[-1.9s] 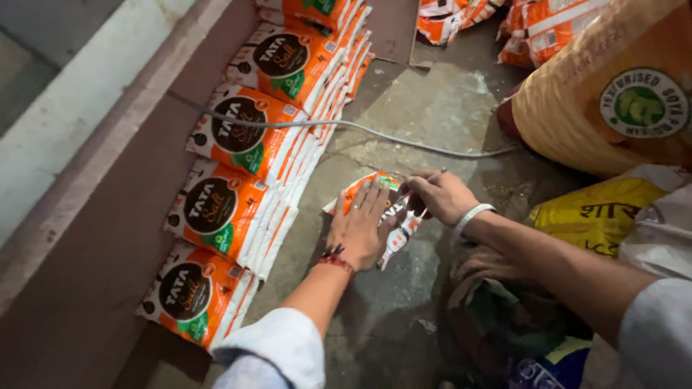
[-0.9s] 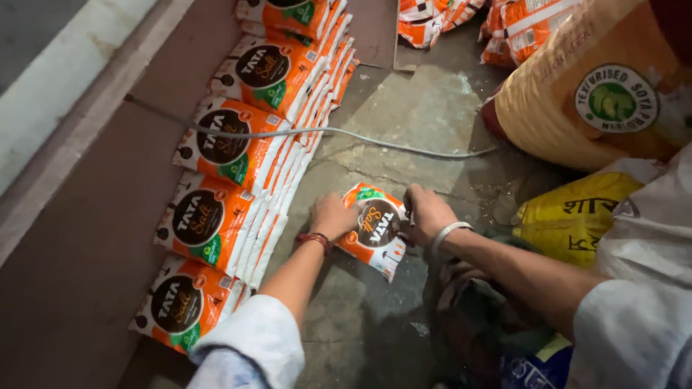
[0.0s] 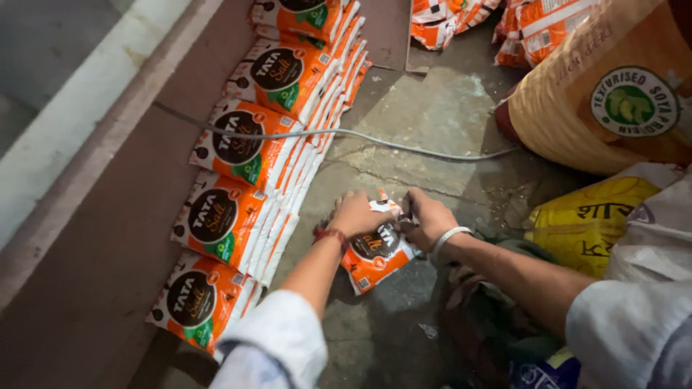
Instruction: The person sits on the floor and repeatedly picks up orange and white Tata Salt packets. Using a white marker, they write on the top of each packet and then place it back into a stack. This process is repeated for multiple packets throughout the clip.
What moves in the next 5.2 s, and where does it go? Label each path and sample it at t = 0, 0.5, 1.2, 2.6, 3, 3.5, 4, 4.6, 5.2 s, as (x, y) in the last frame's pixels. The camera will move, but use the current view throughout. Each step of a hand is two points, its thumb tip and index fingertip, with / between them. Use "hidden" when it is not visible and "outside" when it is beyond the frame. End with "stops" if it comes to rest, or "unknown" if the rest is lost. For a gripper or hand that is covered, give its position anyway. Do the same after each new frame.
orange and white Tata Salt packet: (374, 245) (362, 251) (354, 246) (357, 239) stops
thin white marker pen: (410, 209) (401, 213) (409, 201) (393, 221) (387, 232) stops
left hand: (395, 213)/(370, 208) (369, 213)/(365, 211) (309, 195)/(322, 203) (334, 254)/(323, 269) (332, 277)/(328, 276) (324, 275)/(327, 275) (319, 278)/(321, 284) (324, 271)/(311, 280) (350, 270)/(352, 259)
right hand: (397, 227)/(411, 213) (370, 231)/(389, 212) (381, 204)/(396, 200) (382, 231)/(385, 214) (376, 241)/(379, 227) stops

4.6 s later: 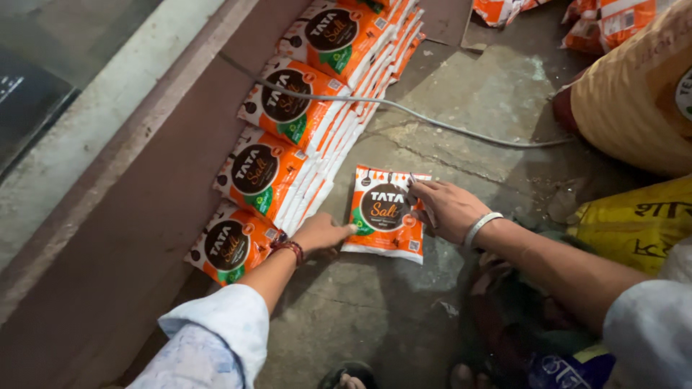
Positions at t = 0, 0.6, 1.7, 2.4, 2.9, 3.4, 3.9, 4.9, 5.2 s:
orange and white Tata Salt packet: (387, 213) (390, 212) (386, 212) (389, 211) (389, 210) (389, 210) (388, 213) (357, 243) (263, 290)
thin white marker pen: (424, 205) (425, 205) (425, 205) (431, 200) (438, 193) (441, 186) (432, 201) (404, 202) (383, 221)
left hand: (352, 241)/(338, 248) (380, 241)/(384, 231) (398, 271)/(403, 264) (402, 204)/(382, 170) (409, 203)/(393, 168) (422, 199)/(412, 159) (366, 197)/(347, 205) (338, 232)/(334, 222) (233, 290)/(254, 277)
right hand: (412, 213)/(415, 201) (413, 215)/(414, 198) (412, 220)/(414, 199) (424, 211)/(422, 190) (425, 200)/(429, 173) (434, 202)/(433, 170) (417, 200)/(431, 191) (384, 199)/(396, 195) (360, 219)/(371, 216)

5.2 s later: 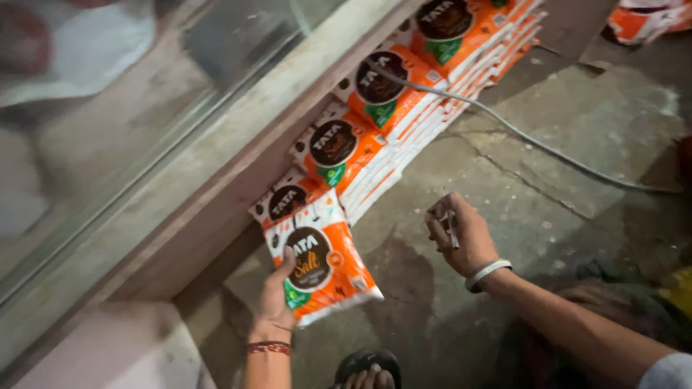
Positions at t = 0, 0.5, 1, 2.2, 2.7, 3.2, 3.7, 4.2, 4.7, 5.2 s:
orange and white Tata Salt packet: (316, 259) (296, 211) (303, 209) (293, 208) stops
orange and white Tata Salt packet: (638, 22) (638, 22) (638, 22) (638, 22) (638, 22) (648, 13) (648, 12) (593, 119) (497, 211) (486, 221)
thin white marker pen: (451, 226) (457, 226) (447, 231) (658, 100) (678, 56) (677, 2) outside (664, 32) (613, 98) (560, 166)
left hand: (290, 252)/(309, 245) (271, 198)/(286, 193) (285, 193)/(256, 192) (539, 182)/(568, 136) (552, 168)/(554, 152) (551, 177)/(546, 168) (558, 167)/(553, 158) (536, 170)/(561, 116) (500, 199)/(489, 202) (507, 214)/(461, 204)
right hand: (428, 217)/(439, 217) (440, 226)/(446, 224) (436, 235)/(438, 228) (658, 75)/(643, 86) (689, 29)/outside outside outside (638, 74)/(642, 74) (565, 136)/(576, 167) (524, 169)/(522, 165)

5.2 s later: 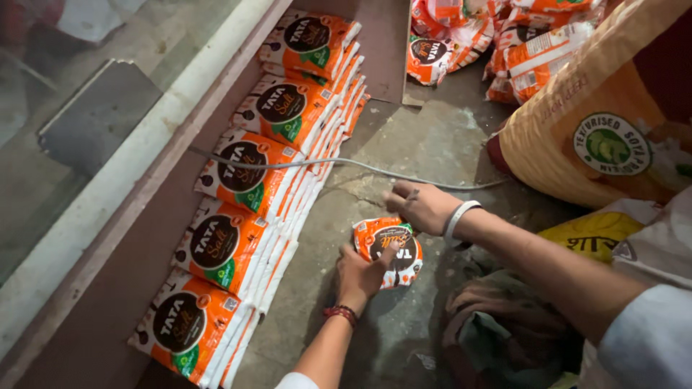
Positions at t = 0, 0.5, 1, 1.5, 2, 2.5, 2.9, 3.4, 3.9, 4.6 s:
orange and white Tata Salt packet: (389, 251) (389, 253) (388, 253) (388, 252) (388, 251) (371, 254) (371, 255) (372, 255) (367, 256) (395, 263)
thin white marker pen: (411, 198) (397, 215) (395, 219) (393, 220) (405, 189) (400, 164) (396, 172) (395, 177) (378, 211) (393, 195)
left hand: (393, 247)/(357, 250) (386, 253)/(365, 258) (385, 254)/(364, 259) (385, 254)/(367, 258) (400, 260)/(384, 255) (364, 245)/(343, 223) (356, 237)/(347, 221) (359, 240)/(347, 222) (365, 260)/(336, 258) (367, 251)/(363, 252)
right hand: (386, 209)/(385, 205) (390, 233)/(402, 232) (390, 237)/(403, 232) (389, 237)/(398, 234) (392, 199)/(397, 198) (395, 175)/(402, 196) (393, 186)/(401, 205) (392, 190)/(400, 209) (378, 237)/(392, 226) (382, 239)/(389, 221)

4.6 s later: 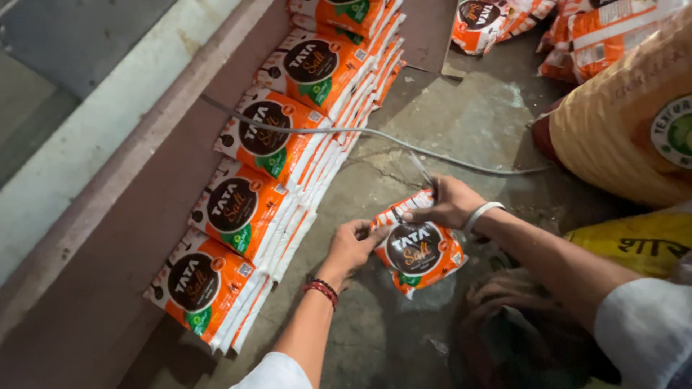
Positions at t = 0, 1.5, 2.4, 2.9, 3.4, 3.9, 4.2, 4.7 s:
orange and white Tata Salt packet: (417, 244) (398, 229) stops
thin white marker pen: (423, 172) (412, 166) (417, 169) (431, 159) (446, 149) (454, 144) (451, 146) (445, 154)
left hand: (388, 229)/(383, 229) (372, 213)/(358, 189) (423, 232)/(402, 196) (434, 234)/(424, 197) (438, 230)/(423, 186) (444, 216)/(422, 175) (415, 201)/(387, 168) (418, 222)/(390, 185)
right hand: (407, 217)/(415, 200) (418, 200)/(430, 179) (411, 174)/(437, 199) (426, 162)/(438, 187) (439, 152)/(444, 181) (449, 148)/(450, 174) (445, 150)/(446, 177) (439, 158)/(444, 183)

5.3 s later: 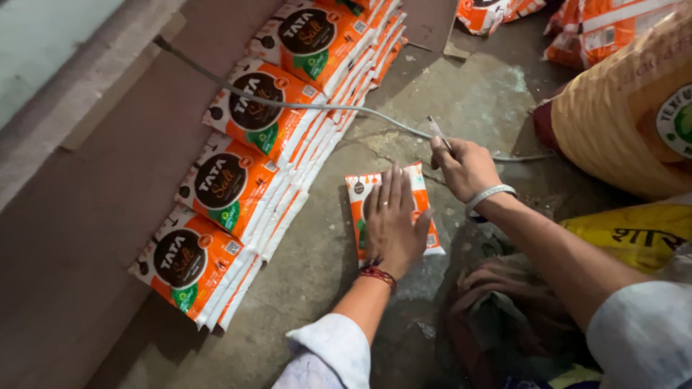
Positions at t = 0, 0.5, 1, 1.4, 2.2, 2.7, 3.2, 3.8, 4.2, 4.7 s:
orange and white Tata Salt packet: (393, 214) (396, 213) (396, 213) (402, 224) (174, 268) (195, 252) (170, 256) (176, 258) hidden hidden
thin white marker pen: (441, 137) (428, 157) (430, 174) (437, 168) (365, 194) (376, 190) (378, 182) (435, 120) (471, 81) (513, 36)
left hand: (433, 209)/(409, 164) (386, 195)/(349, 177) (379, 203)/(370, 211) (389, 209)/(392, 209) (127, 268)/(134, 266) (154, 241)/(125, 250) (211, 202)/(163, 189) (434, 170)/(430, 132) (478, 128)/(456, 82) (468, 138)/(448, 103)
right hand: (434, 140)/(438, 164) (429, 167)/(431, 167) (411, 198)/(426, 204) (412, 185)/(419, 200) (347, 211)/(348, 227) (357, 208)/(360, 220) (359, 202)/(358, 214) (501, 72)/(454, 111) (579, 31)/(548, 50) (502, 15)/(520, 16)

